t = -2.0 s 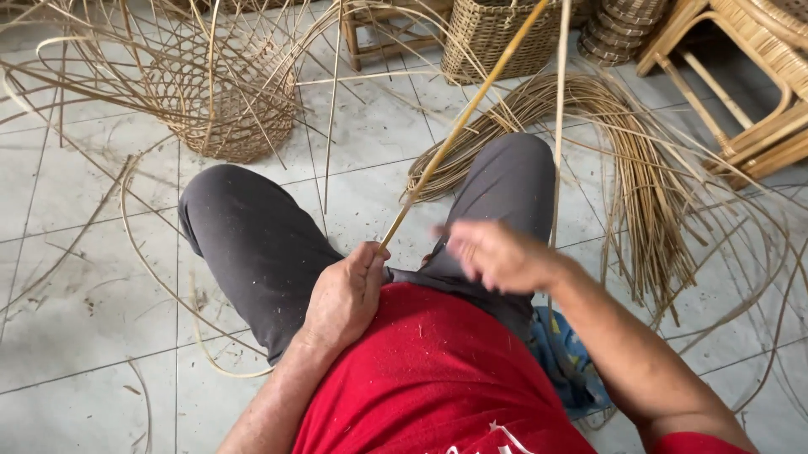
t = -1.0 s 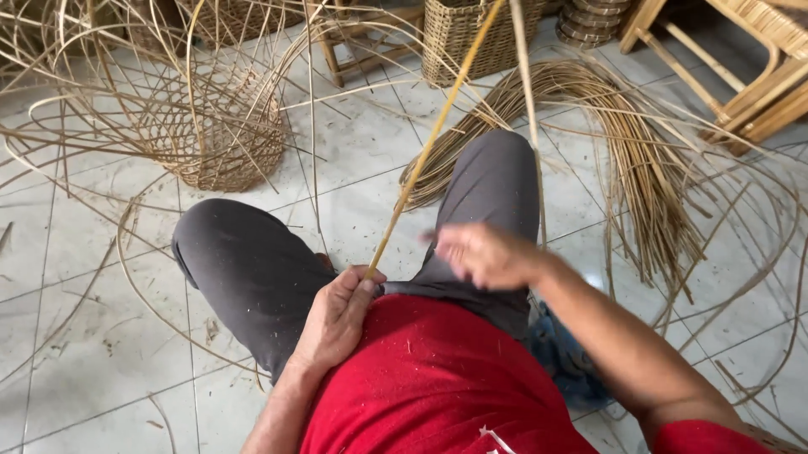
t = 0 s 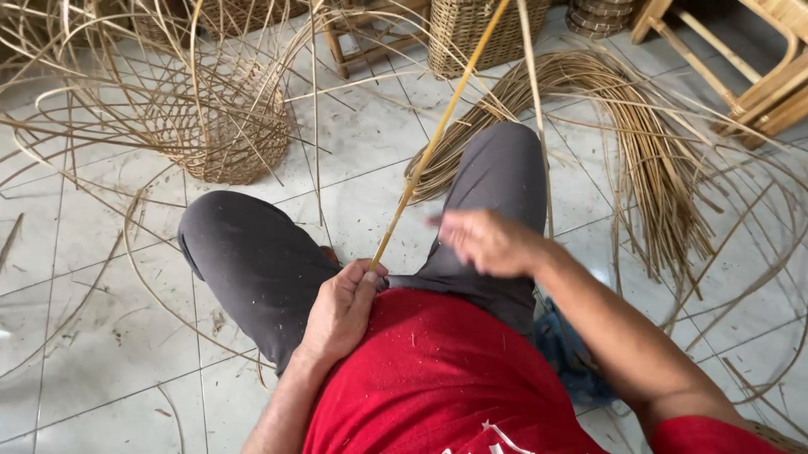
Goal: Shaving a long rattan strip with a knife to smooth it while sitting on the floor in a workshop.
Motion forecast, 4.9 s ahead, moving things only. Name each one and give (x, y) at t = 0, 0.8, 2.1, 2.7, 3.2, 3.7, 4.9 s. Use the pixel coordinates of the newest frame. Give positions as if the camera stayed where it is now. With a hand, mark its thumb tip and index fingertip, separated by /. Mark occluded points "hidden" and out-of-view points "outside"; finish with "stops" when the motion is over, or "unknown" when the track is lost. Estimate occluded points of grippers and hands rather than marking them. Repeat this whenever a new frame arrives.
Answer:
long yellow rattan strip: (441, 129) (457, 133) (443, 147) (419, 199) (416, 204) (409, 142) (426, 134)
long knife with black handle: (433, 221) (436, 239) (425, 122) (436, 138) (450, 134) (398, 218) (397, 209)
left hand: (371, 275)/(387, 274) (372, 271)/(379, 261) (351, 300)/(372, 306) (376, 270)/(395, 279) (355, 301)/(382, 295) (357, 279)/(374, 263) (366, 288)/(381, 273)
right hand: (439, 233)/(443, 250) (448, 232)/(453, 250) (445, 200)/(415, 160) (410, 229)/(405, 191) (424, 218)/(412, 188) (441, 247)/(416, 224) (443, 246)/(415, 217)

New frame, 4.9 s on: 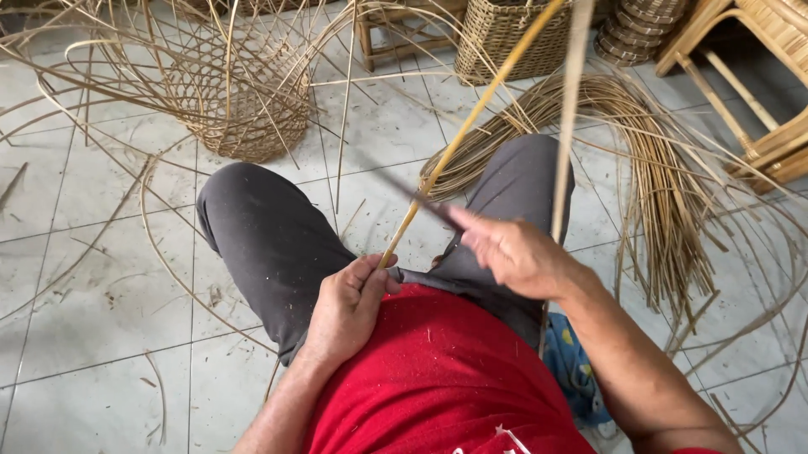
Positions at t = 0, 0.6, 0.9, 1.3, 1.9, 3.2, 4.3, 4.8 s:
long yellow rattan strip: (462, 131) (468, 134) (460, 140) (450, 149) (470, 144) (437, 168) (499, 105) (471, 146)
long knife with black handle: (423, 202) (427, 208) (407, 239) (434, 184) (415, 227) (566, 132) (568, 124) (515, 176)
left hand: (382, 277)/(397, 264) (386, 279)/(401, 273) (376, 272)/(395, 276) (370, 269)/(391, 276) (370, 282)/(391, 288) (360, 279)/(382, 285) (387, 247)/(405, 239) (363, 267)/(371, 258)
right hand: (465, 244)/(440, 212) (452, 241)/(431, 209) (447, 260)/(423, 232) (471, 228)/(449, 196) (456, 238)/(431, 218) (562, 155)/(575, 114) (560, 156)/(593, 92) (534, 204)/(530, 189)

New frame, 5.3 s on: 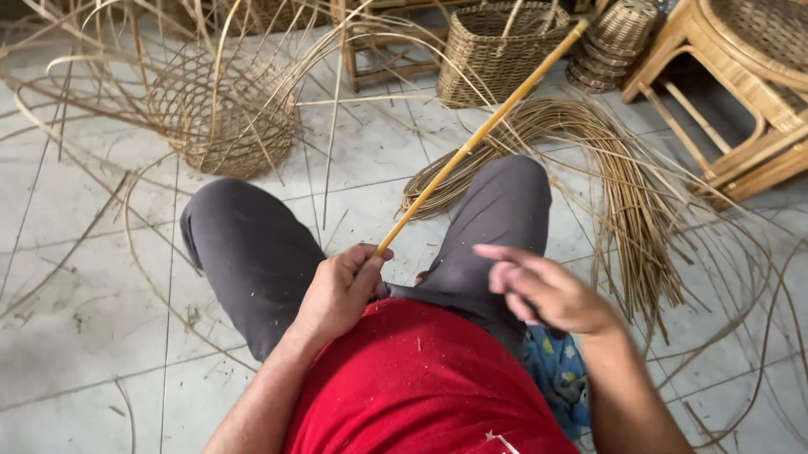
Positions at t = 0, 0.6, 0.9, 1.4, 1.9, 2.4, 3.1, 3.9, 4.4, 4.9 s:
long yellow rattan strip: (476, 140) (474, 148) (470, 152) (474, 172) (474, 169) (488, 189) (470, 170) (438, 227) (421, 248) (424, 252)
long knife with black handle: (518, 290) (389, 261) (411, 254) (413, 259) (414, 262) (416, 266) (401, 255) (457, 196) (430, 222) (431, 214)
left hand: (377, 265)/(390, 265) (378, 266)/(394, 276) (382, 273)/(392, 287) (381, 271)/(383, 269) (381, 273)/(382, 267) (379, 277)/(380, 270) (368, 283)/(387, 292) (382, 263)/(389, 277) (241, 164)/(250, 160) (392, 256)/(391, 261)
right hand: (509, 268)/(480, 247) (444, 271)/(425, 268) (444, 265)/(422, 255) (465, 243)/(446, 226) (458, 268)/(436, 243) (442, 268)/(422, 257) (437, 266)/(414, 247) (429, 239)/(424, 225) (416, 255)/(410, 246) (413, 264)/(412, 215)

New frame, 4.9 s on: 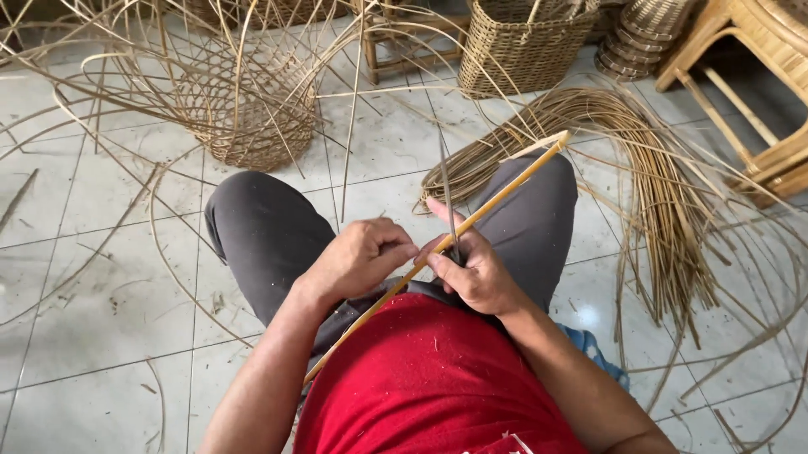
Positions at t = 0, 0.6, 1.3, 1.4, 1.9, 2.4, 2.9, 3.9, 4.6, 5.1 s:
long yellow rattan strip: (442, 246) (457, 272) (487, 183) (480, 177) (468, 174) (460, 184) (459, 204) (430, 224) (430, 264) (439, 222)
long knife with black handle: (449, 208) (455, 283) (461, 197) (459, 204) (415, 242) (424, 229) (417, 244) (404, 260) (382, 296) (398, 267)
left hand: (410, 250)/(409, 255) (265, 108)/(263, 103) (423, 250)/(430, 234) (419, 246)/(427, 235) (407, 252)/(421, 236) (416, 240)/(427, 246) (421, 252)/(413, 272) (395, 270)/(393, 297) (374, 327)/(396, 324) (389, 290)/(402, 301)
right hand: (430, 258)/(430, 208) (421, 295)/(412, 289) (434, 236)/(430, 216) (448, 235)/(433, 215) (450, 257)/(439, 226) (447, 269)/(438, 235) (442, 276)/(443, 268) (429, 286)/(436, 271) (412, 315)/(432, 305) (424, 295)/(437, 282)

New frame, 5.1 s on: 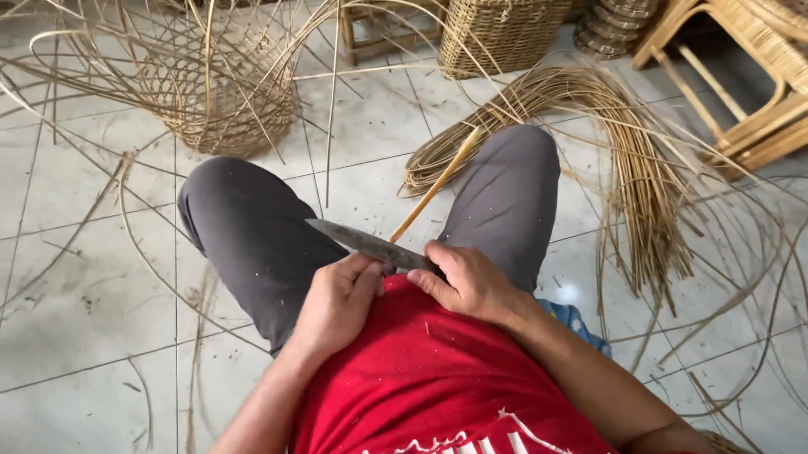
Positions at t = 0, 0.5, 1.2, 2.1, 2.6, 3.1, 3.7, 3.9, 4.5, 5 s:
long yellow rattan strip: (424, 202) (436, 222) (394, 202) (423, 208) (403, 201) (407, 215) (408, 212) (422, 219) (430, 204) (421, 204)
long knife with black handle: (383, 250) (380, 262) (479, 203) (380, 253) (365, 249) (458, 157) (456, 186) (440, 262) (498, 142) (497, 131)
left hand: (374, 274)/(388, 285) (378, 281)/(387, 288) (358, 271)/(380, 267) (363, 295)/(376, 295) (352, 284)/(371, 274) (368, 284)/(388, 281) (368, 275)/(375, 247) (368, 273)/(376, 239) (373, 273)/(391, 268) (386, 249)/(395, 256)
right hand: (411, 278)/(423, 264) (411, 288)/(425, 273) (468, 227)/(459, 236) (412, 279)/(425, 261) (403, 269)/(381, 252) (461, 193)/(434, 179) (461, 191)/(437, 201) (433, 234)/(421, 245) (485, 164)/(454, 141) (447, 159)/(447, 174)

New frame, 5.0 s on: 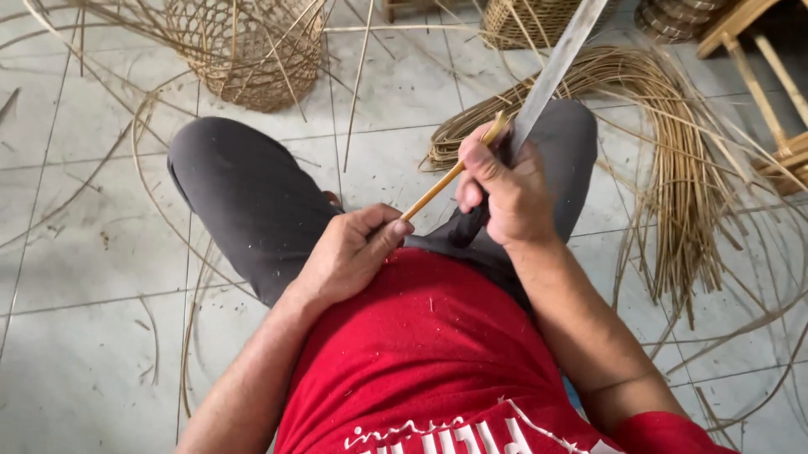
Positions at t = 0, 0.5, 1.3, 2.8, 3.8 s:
long yellow rattan strip: (442, 184) (447, 200) (428, 172) (431, 182) (427, 184)
long knife with black handle: (530, 111) (513, 133) (472, 153) (467, 212) hidden
left hand: (402, 228)/(411, 236) (398, 245)/(414, 242) (391, 217)/(404, 217) (396, 230)/(413, 226) (391, 232)/(408, 233)
right hand: (474, 138)/(472, 154) (515, 135)/(468, 143) (484, 147)/(455, 165) (460, 211)/(452, 223) (476, 210)/(452, 196)

